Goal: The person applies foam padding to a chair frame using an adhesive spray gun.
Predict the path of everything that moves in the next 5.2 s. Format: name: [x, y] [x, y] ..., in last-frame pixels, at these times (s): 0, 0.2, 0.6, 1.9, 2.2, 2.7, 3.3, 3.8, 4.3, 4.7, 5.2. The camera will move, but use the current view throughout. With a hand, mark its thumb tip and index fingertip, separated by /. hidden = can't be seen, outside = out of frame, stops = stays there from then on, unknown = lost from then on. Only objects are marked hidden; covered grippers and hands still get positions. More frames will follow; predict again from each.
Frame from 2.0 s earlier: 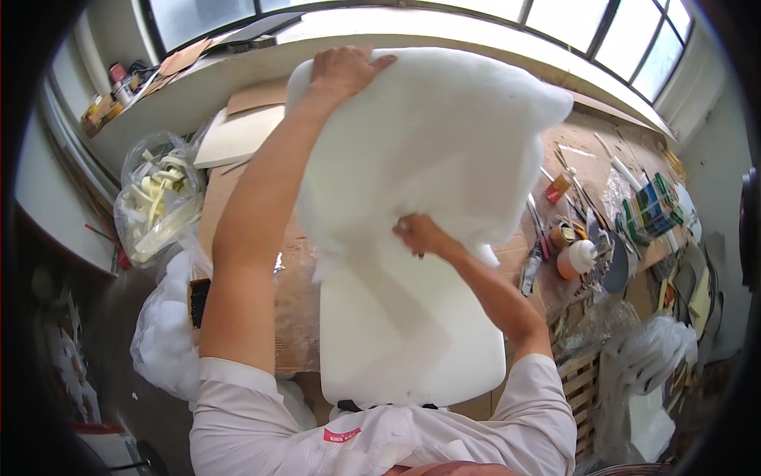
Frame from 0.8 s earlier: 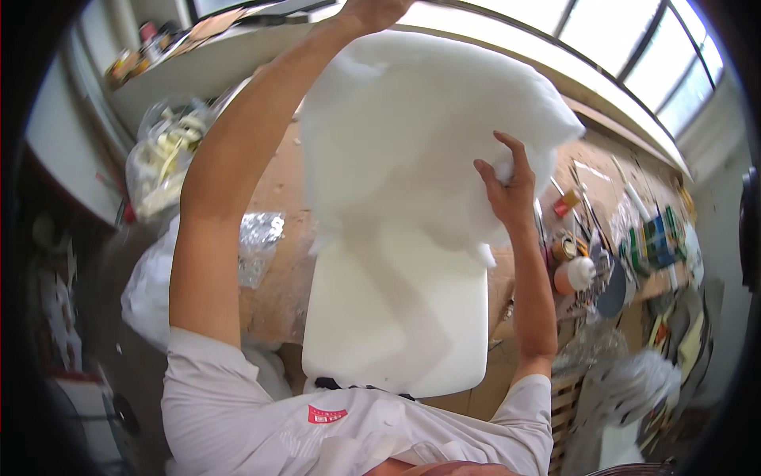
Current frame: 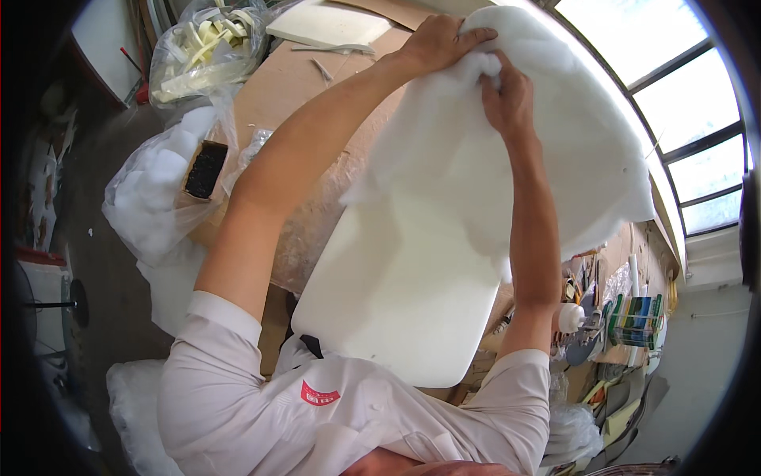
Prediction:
white foam-padded chair shell: [470, 196] [469, 191] [468, 194] [466, 195] [464, 196] [479, 193] [454, 203] [460, 207] [467, 201] [467, 203] [472, 209]
small wad of white fiber padding: [490, 68] [458, 167] [489, 99] [452, 235] [486, 180] [452, 149] [457, 269] [438, 174] [444, 220] [419, 191] [443, 215]
left hand: [497, 39]/[478, 44] [486, 32]/[466, 40] [442, 29]/[459, 52] [441, 81]/[430, 85] [434, 81]/[433, 86] [448, 106]/[435, 104] [453, 105]/[434, 97] [398, 100]/[416, 109] [423, 113]/[409, 114] [403, 111]/[416, 116] [396, 157]/[398, 147]
right hand: [482, 77]/[483, 60] [454, 192]/[448, 174] [487, 106]/[485, 60] [454, 231]/[454, 219] [470, 179]/[476, 163] [444, 150]/[442, 134] [449, 268]/[460, 259] [429, 168]/[425, 130] [446, 216]/[443, 199] [425, 191]/[400, 164] [443, 217]/[442, 204]

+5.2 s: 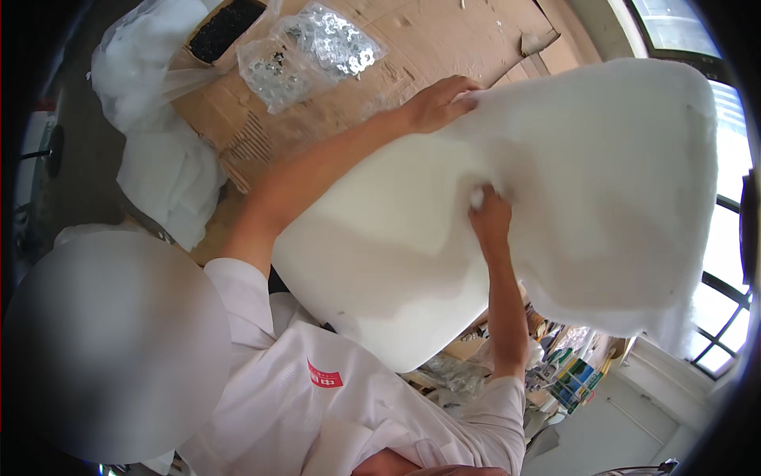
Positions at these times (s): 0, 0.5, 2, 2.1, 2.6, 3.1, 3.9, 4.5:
white foam-padded chair shell: [514, 212] [517, 205] [526, 189] [519, 186] [564, 254] [559, 253] [414, 132] [287, 135]
small wad of white fiber padding: [478, 198] [442, 135] [498, 117] [496, 125] [418, 349] [393, 367] [638, 350] [149, 85]
left hand: [470, 113]/[475, 102] [435, 120]/[439, 111] [465, 96]/[473, 88] [461, 92]/[468, 83] [704, 183]/[730, 176] [691, 231]/[724, 174] [165, 12]/[167, 1] unknown
right hand: [476, 200]/[484, 186] [448, 152]/[450, 123] [493, 119]/[510, 133] [494, 124]/[508, 135] [438, 331]/[439, 328] [415, 357]/[408, 351] [641, 324]/[649, 322] [150, 79]/[113, 34]

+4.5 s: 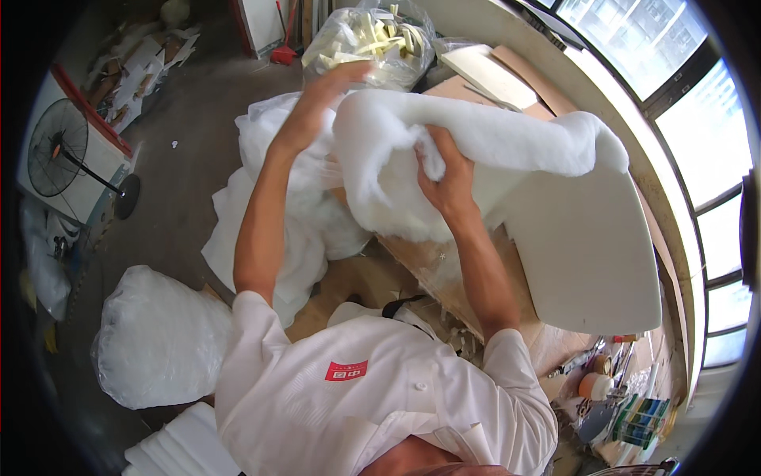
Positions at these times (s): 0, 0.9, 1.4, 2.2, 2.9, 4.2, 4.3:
white foam-padded chair shell: [505, 190] [469, 184] [466, 183] [491, 186] [539, 203] [544, 186] [546, 187]
small wad of white fiber padding: [432, 161] [408, 160] [425, 210] [488, 236] [577, 163] [554, 194] [569, 190]
left hand: [354, 95]/[363, 75] [404, 113]/[413, 102] [419, 117]/[421, 97] [411, 111]/[403, 95] [584, 134]/[596, 127] [558, 132]/[577, 131] [559, 131]/[578, 131]
right hand: [419, 158]/[422, 126] [397, 155]/[394, 146] [417, 199]/[411, 169] [475, 225]/[485, 229] [573, 155]/[604, 146] [547, 177]/[562, 169] [566, 168]/[587, 158]

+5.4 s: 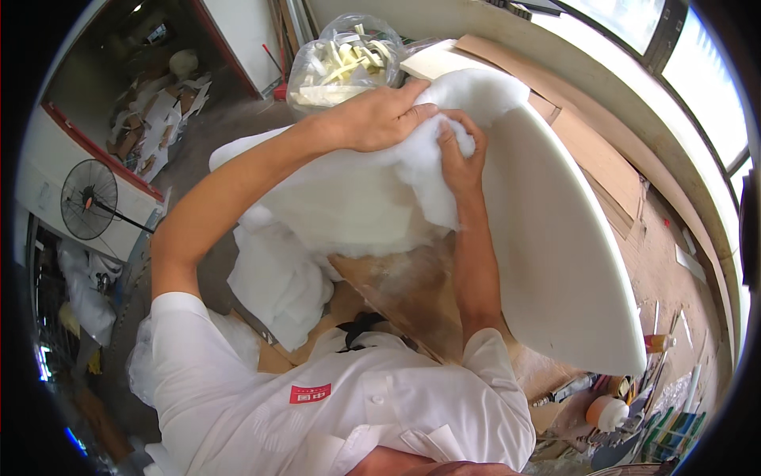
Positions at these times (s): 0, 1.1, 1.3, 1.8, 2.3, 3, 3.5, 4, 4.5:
white foam-padded chair shell: [446, 190] [419, 189] [423, 193] [412, 197] [406, 194] [396, 202] [387, 205] [384, 198] [387, 194]
small wad of white fiber padding: [459, 143] [418, 215] [405, 191] [394, 225] [347, 170] [384, 219] [347, 160] [348, 225] [308, 175]
left hand: [434, 106]/[428, 86] [403, 116]/[376, 115] [390, 83]/[396, 95] [373, 133]/[369, 111] [320, 111]/[332, 106] [344, 133]/[338, 118] [333, 134]/[324, 120] [307, 127]/[306, 122] [306, 138]/[301, 133]
right hand: [436, 126]/[435, 118] [404, 204]/[407, 202] [388, 164]/[395, 144] [385, 206]/[389, 208] [334, 165]/[321, 134] [370, 208]/[376, 207] [337, 148]/[335, 129] [339, 216]/[339, 205] [304, 169]/[297, 152]

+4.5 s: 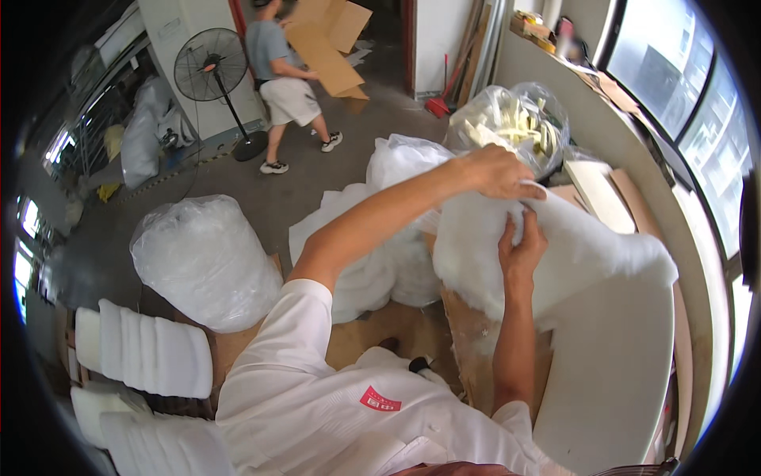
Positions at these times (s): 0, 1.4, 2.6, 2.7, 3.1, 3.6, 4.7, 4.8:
small wad of white fiber padding: [515, 226] [438, 298] [441, 308] [440, 312] [431, 317] [420, 329] [389, 315] [375, 302]
left hand: [539, 200]/[522, 186] [429, 284]/[450, 290] [440, 309]/[447, 302] [449, 321]/[457, 311] [436, 304]/[449, 309] [427, 309]/[439, 317] [389, 298]/[400, 309] [379, 288]/[383, 292]
right hand: [512, 218]/[520, 202] [431, 314]/[438, 296] [442, 322]/[459, 298] [427, 327]/[442, 302] [415, 334]/[431, 305] [419, 350]/[424, 308] [386, 317]/[387, 306] [372, 310]/[375, 296]

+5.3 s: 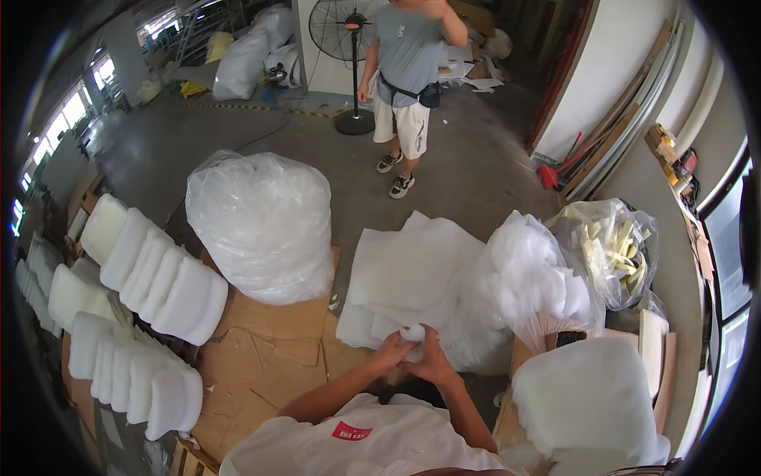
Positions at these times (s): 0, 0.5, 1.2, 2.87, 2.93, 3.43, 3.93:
small wad of white fiber padding: [413, 342] [414, 322] [422, 302] [475, 227] [512, 227] hidden hidden
left hand: [418, 340]/[417, 332] [419, 308]/[411, 310] [427, 289]/[434, 290] [338, 300]/[333, 299] [327, 305]/[322, 305] [333, 326]/[331, 334] [384, 277]/[372, 279]
right hand: [402, 360]/[424, 325] [407, 334]/[423, 294] [418, 306]/[426, 290] [476, 228]/[483, 220] [503, 227]/[513, 220] [516, 287]/[525, 280] [504, 255]/[511, 247]

